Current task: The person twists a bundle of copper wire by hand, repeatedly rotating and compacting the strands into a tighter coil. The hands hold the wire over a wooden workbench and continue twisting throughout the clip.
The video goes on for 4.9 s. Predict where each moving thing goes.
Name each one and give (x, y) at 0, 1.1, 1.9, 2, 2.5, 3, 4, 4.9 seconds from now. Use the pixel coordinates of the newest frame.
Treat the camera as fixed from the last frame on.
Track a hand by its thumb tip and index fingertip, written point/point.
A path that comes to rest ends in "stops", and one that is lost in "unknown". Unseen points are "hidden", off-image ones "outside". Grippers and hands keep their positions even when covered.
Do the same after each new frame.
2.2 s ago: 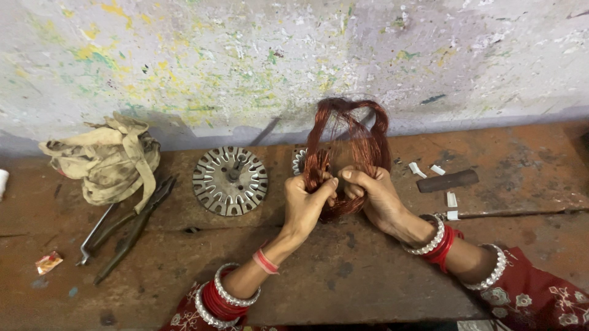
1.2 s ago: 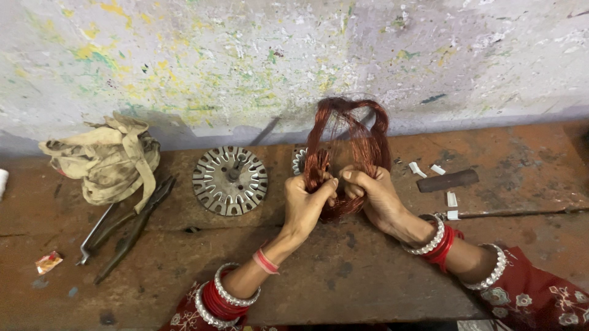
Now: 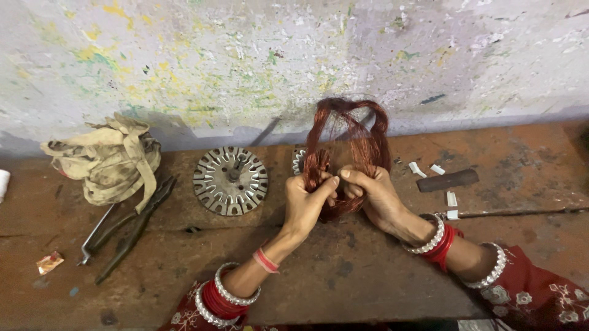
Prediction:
left hand: (334, 179)/(336, 182) (336, 181)/(337, 182) (335, 166)/(335, 167) (335, 165)/(335, 167) (333, 164)/(334, 168) (332, 166)/(334, 167) (328, 163)/(331, 167) (329, 171)/(335, 169)

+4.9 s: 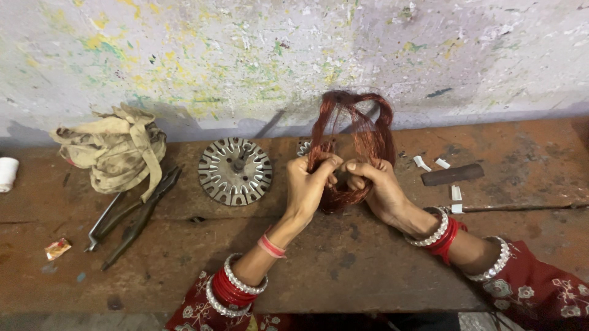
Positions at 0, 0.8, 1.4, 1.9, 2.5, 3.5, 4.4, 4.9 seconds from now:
left hand: (334, 161)/(339, 160) (335, 162)/(340, 162) (341, 170)/(340, 167) (342, 175)/(344, 172) (332, 166)/(339, 167) (341, 173)/(342, 176) stops

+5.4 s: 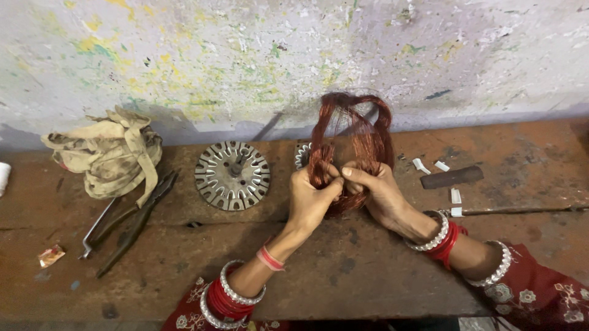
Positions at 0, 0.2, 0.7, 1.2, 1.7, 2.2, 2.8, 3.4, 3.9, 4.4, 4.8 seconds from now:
left hand: (340, 180)/(338, 180) (339, 179)/(338, 179) (334, 172)/(336, 175) (340, 175)/(341, 179) (340, 177)/(342, 180) (326, 164)/(332, 163) (323, 164)/(325, 154) (337, 177)/(344, 180) (329, 172)/(333, 173) (331, 173)/(334, 177) (338, 176)/(338, 176)
right hand: (347, 171)/(344, 173) (349, 168)/(345, 172) (358, 165)/(356, 179) (350, 169)/(347, 170) (351, 170)/(345, 171) (360, 168)/(350, 175) (352, 174)/(347, 168) (352, 167)/(342, 167) (359, 159)/(353, 170) (358, 157)/(353, 171) (352, 160)/(354, 173)

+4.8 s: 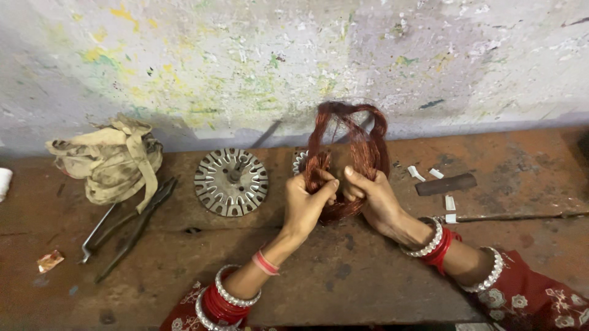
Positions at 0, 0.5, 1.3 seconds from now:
left hand: (335, 182)/(335, 183) (326, 181)/(330, 178) (339, 186)/(331, 169)
right hand: (348, 168)/(350, 181) (347, 175)/(341, 175) (344, 178)/(339, 177)

